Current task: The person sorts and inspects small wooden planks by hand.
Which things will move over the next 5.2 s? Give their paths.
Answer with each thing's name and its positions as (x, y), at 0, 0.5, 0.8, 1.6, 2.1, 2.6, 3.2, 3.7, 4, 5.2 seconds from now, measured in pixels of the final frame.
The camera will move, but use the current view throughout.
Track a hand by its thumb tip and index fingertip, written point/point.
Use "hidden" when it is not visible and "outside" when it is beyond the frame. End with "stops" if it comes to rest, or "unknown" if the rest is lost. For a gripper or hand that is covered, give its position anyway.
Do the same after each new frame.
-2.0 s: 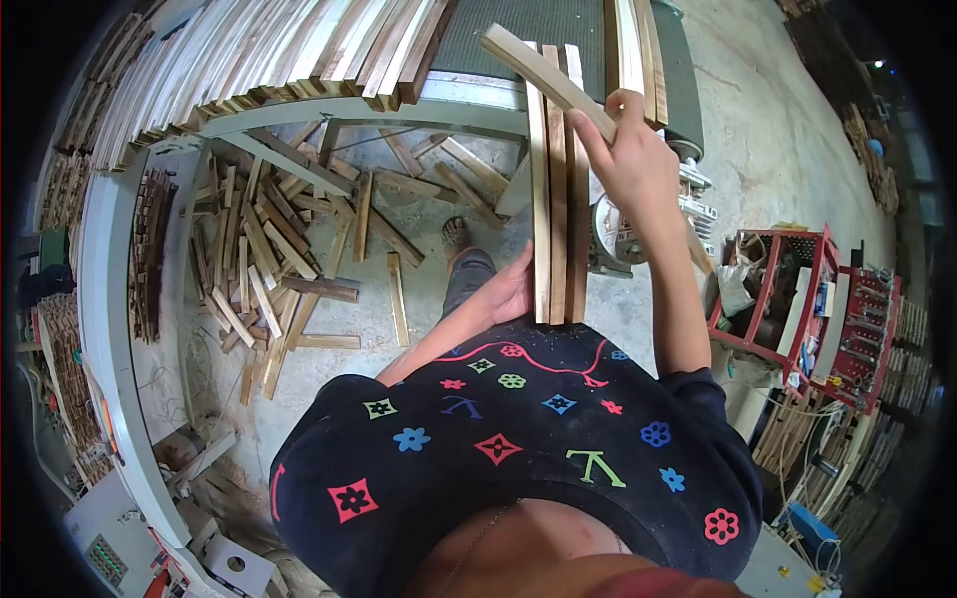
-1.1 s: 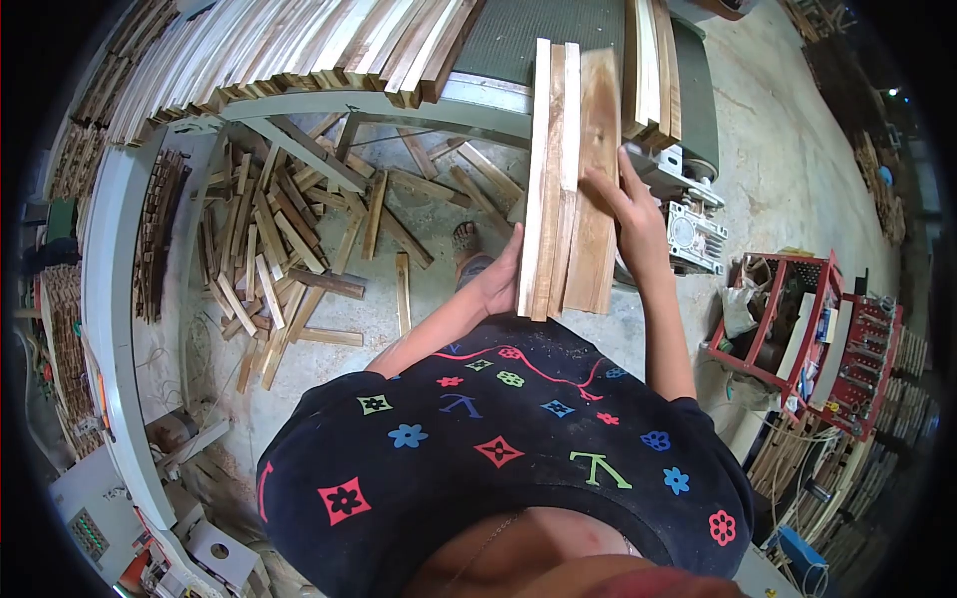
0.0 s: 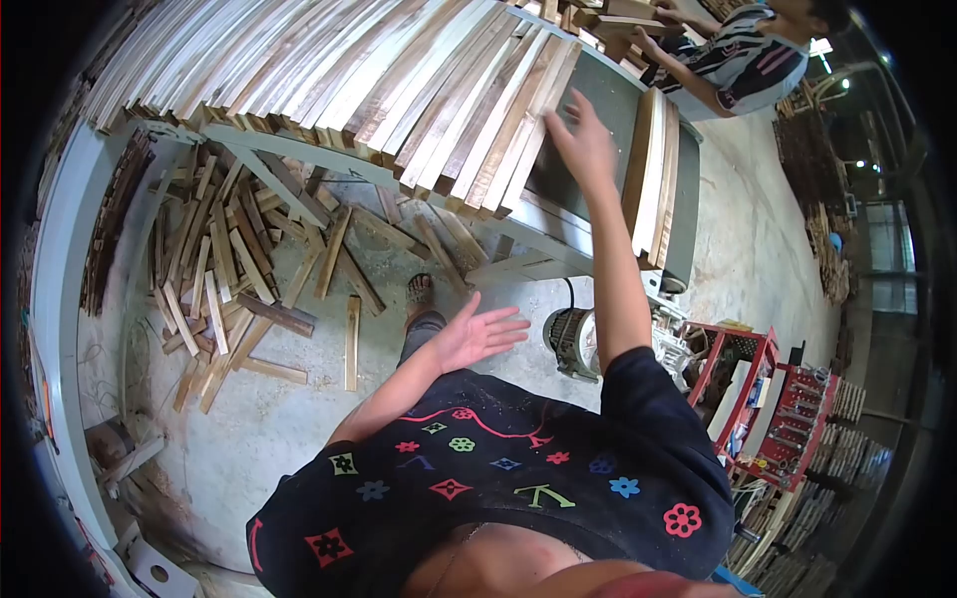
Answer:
bundle of wooden planks: (652, 176) (609, 236) (562, 302) (559, 308) (561, 304) (583, 303) (573, 269) (557, 145) stops
bundle of wooden planks: hidden hidden hidden hidden (674, 185) (674, 185) (674, 185) (667, 164) (678, 168) (691, 358)
left hand: (476, 290)/(521, 313) (545, 307)/(583, 332) (525, 354)/(563, 368) (515, 352)/(549, 361) (498, 356)/(531, 368) (541, 339)/(571, 348) (524, 307)/(565, 323) (474, 296)/(503, 304) (497, 299)/(525, 300) (641, 296)/(661, 292)
right hand: (544, 117)/(578, 94) (588, 270)/(635, 247) (607, 305)/(599, 293) (602, 312)/(620, 289) (534, 381)/(508, 334) (637, 246)/(637, 247) (549, 248)/(615, 217) (622, 173)/(676, 160) (652, 181)/(686, 176) (642, 398)/(690, 370)

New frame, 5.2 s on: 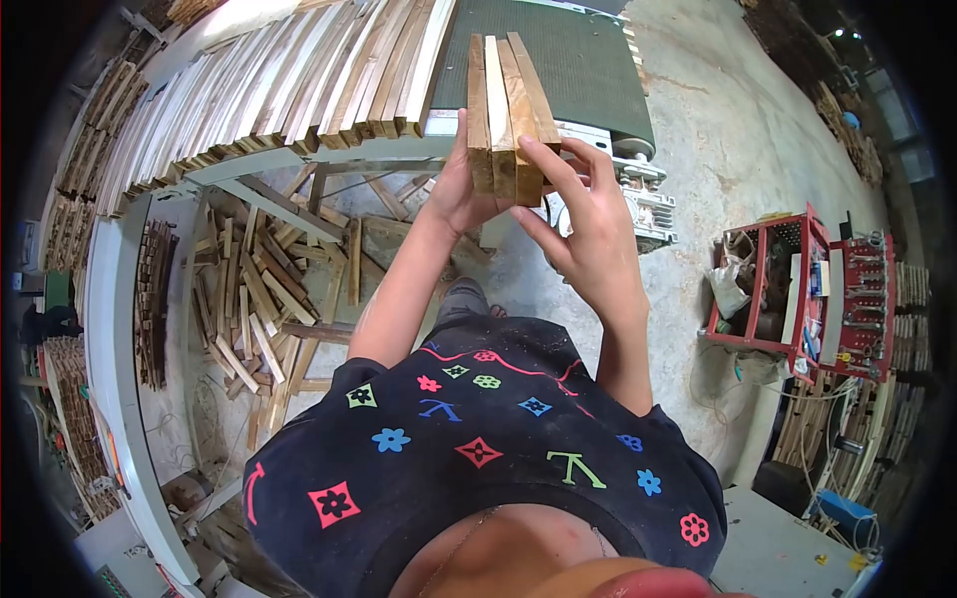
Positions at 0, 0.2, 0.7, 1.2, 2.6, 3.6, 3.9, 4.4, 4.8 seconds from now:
bundle of wooden planks: (508, 120) (505, 117) (513, 167) (513, 209) (492, 166) (417, 89) stops
bundle of wooden planks: hidden hidden hidden hidden (581, 59) (580, 60) (535, 166) (522, 229) (523, 226)
single wooden plank: hidden hidden (522, 171) (653, 227) (521, 163) hidden hidden hidden hidden
left hand: (455, 109)/(528, 113) (447, 110)/(529, 106) (481, 179)/(540, 184) (488, 248)/(546, 259) (477, 225)/(521, 230) (427, 207)/(469, 212) (508, 195)/(556, 212) (494, 269)/(543, 291) (498, 264)/(542, 273)
right hand: (523, 214)/(533, 139) (511, 211)/(511, 144) (540, 266)/(543, 210) (707, 153)/(706, 126) (509, 110)/(529, 135) (575, 82)/(617, 60) (529, 195)/(583, 161) (576, 206)/(603, 188) (603, 225)/(598, 210)

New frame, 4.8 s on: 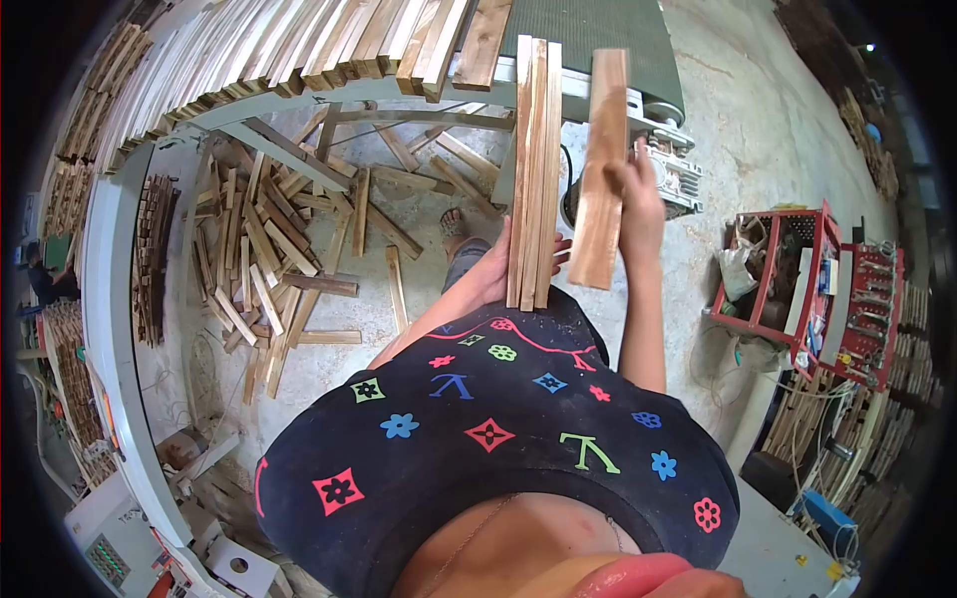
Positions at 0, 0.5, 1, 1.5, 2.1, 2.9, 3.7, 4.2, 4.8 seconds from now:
bundle of wooden planks: (534, 176) (529, 176) (534, 166) (531, 162) (529, 173) (531, 167) (540, 159) (543, 161) (539, 97)
single wooden plank: (601, 170) (580, 175) (559, 166) (592, 176) (573, 191) (554, 173) hidden hidden hidden
single wooden plank: hidden hidden hidden hidden hidden (510, 165) (258, 178) hidden hidden
left hand: (505, 216)/(551, 229) (503, 211)/(552, 229) (501, 206)/(544, 215) (503, 209)/(550, 224) (502, 209)/(542, 215) (495, 208)/(544, 223) (326, 229)/(306, 201) (488, 221)/(527, 233) (504, 172)/(486, 186)
right hand: (619, 184)/(615, 167) (577, 189)/(588, 171) (547, 165)/(566, 147) (615, 162)/(606, 140) (605, 155)/(558, 140) (546, 157)/(560, 130) (569, 160)/(513, 155) (572, 170)/(537, 165) (516, 122)/(551, 71)

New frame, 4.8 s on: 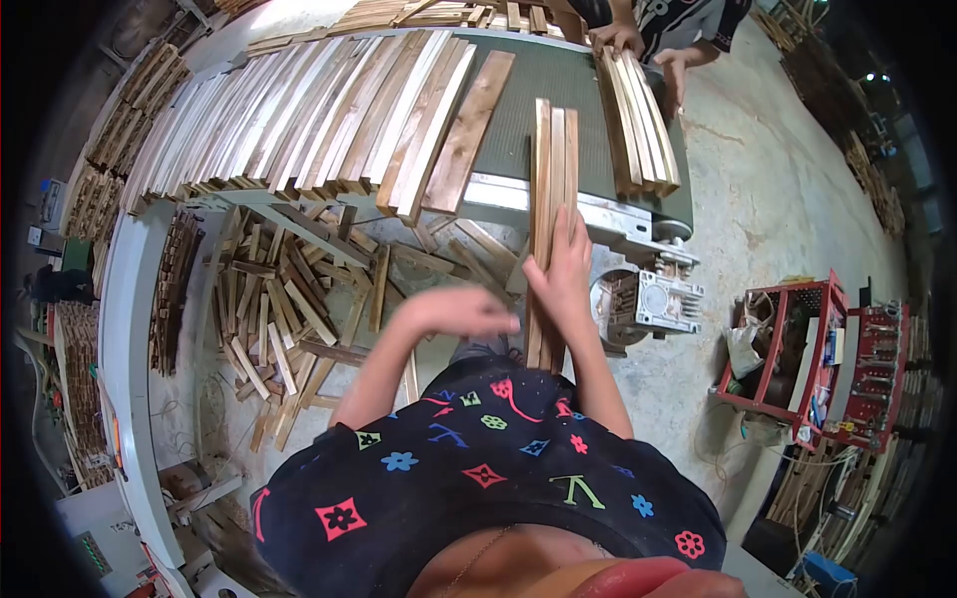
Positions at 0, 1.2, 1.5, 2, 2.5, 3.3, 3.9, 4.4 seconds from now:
bundle of wooden planks: (425, 127) (421, 100) (426, 108) hidden hidden hidden hidden hidden
bundle of wooden planks: (555, 232) (474, 119) (463, 128) stops
bundle of wooden planks: (637, 120) (637, 120) (637, 120) (604, 168) (537, 273) (515, 256) (546, 250) (550, 256)
left hand: (517, 317)/(500, 320) (440, 123)/(441, 113) (414, 126)/(422, 107) (540, 284)/(553, 276) (538, 269)/(583, 272) (461, 239)/(544, 240) (512, 238)/(566, 242) (515, 254)/(577, 254)
right hand: (531, 259)/(567, 208) (481, 109)/(512, 91) (556, 126)/(565, 112) (589, 216)/(628, 180) (551, 424)/(563, 377) (533, 374)/(532, 349) (547, 361)/(562, 340) (562, 359)/(567, 353)

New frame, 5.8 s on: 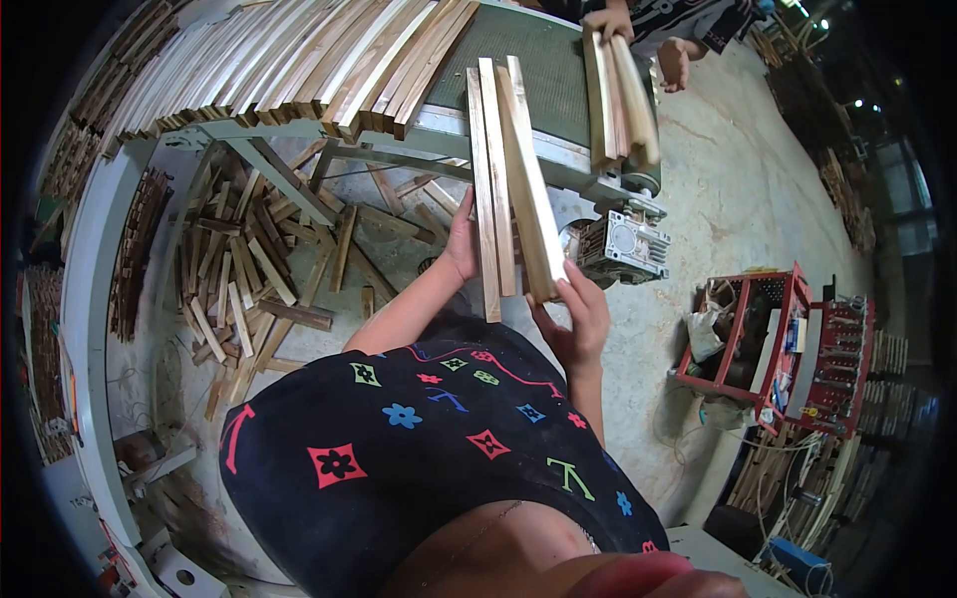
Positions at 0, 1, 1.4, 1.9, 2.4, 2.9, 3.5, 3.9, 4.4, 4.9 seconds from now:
bundle of wooden planks: (501, 187) (503, 215) (506, 220) (512, 224) (512, 225) (510, 225) (504, 229) (504, 221) (526, 196) (531, 186)
single wooden plank: (532, 187) (533, 300) (544, 298) (651, 234) (542, 239) hidden hidden hidden hidden hidden
single wooden plank: hidden hidden hidden hidden hidden (543, 232) (554, 239) (602, 213) (563, 195) hidden
left hand: (468, 184)/(521, 191) (472, 224)/(524, 238) (473, 225)/(529, 243) (472, 230)/(537, 252) (480, 237)/(539, 255) (481, 234)/(538, 251) (470, 242)/(525, 260) (474, 230)/(536, 258) (466, 157)/(528, 161) (479, 142)/(545, 150)
right hand: (536, 298)/(559, 281) (546, 269)/(529, 254) (520, 306)/(544, 272) (770, 168)/(702, 128) (549, 228)/(543, 233) (545, 230)/(551, 210) (545, 236)/(551, 219) (613, 225)/(603, 205) (563, 301)/(580, 224) (543, 273)/(538, 227)

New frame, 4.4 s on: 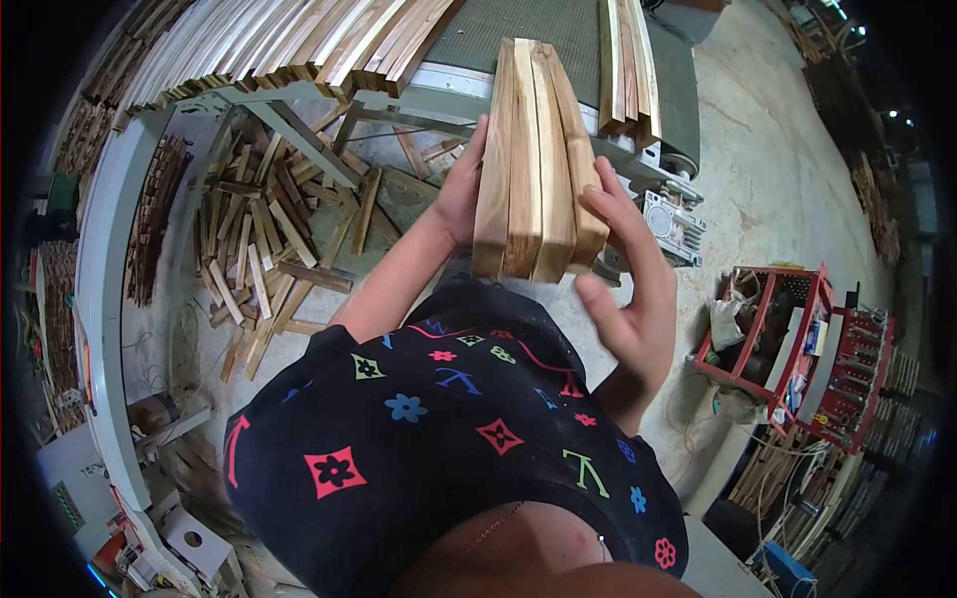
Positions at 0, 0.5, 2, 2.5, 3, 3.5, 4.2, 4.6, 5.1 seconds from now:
bundle of wooden planks: (535, 161) (541, 150) (519, 187) (491, 169) (493, 166) (506, 176) (469, 94) (434, 5) (434, 5)
bundle of wooden planks: (628, 69) (628, 69) (628, 69) (628, 69) (628, 69) (628, 69) (628, 69) (628, 69) (581, 35)
single wooden plank: (577, 161) hidden (544, 187) (637, 163) (515, 164) (470, 83) hidden hidden hidden
left hand: (475, 119)/(543, 125) (487, 102)/(562, 113) (484, 202)/(535, 221) (460, 195)/(534, 227) (459, 201)/(531, 220) (475, 208)/(535, 228) (439, 132)/(495, 152) (402, 146)/(463, 164) (503, 146)/(558, 173)
right hand: (567, 281)/(591, 195) (549, 248)/(540, 195) (548, 176)/(554, 153) (638, 174)/(624, 154) (542, 133)/(543, 102) (454, 74)/(503, 66) (446, 106)/(491, 56) outside (555, 88)/(588, 77)

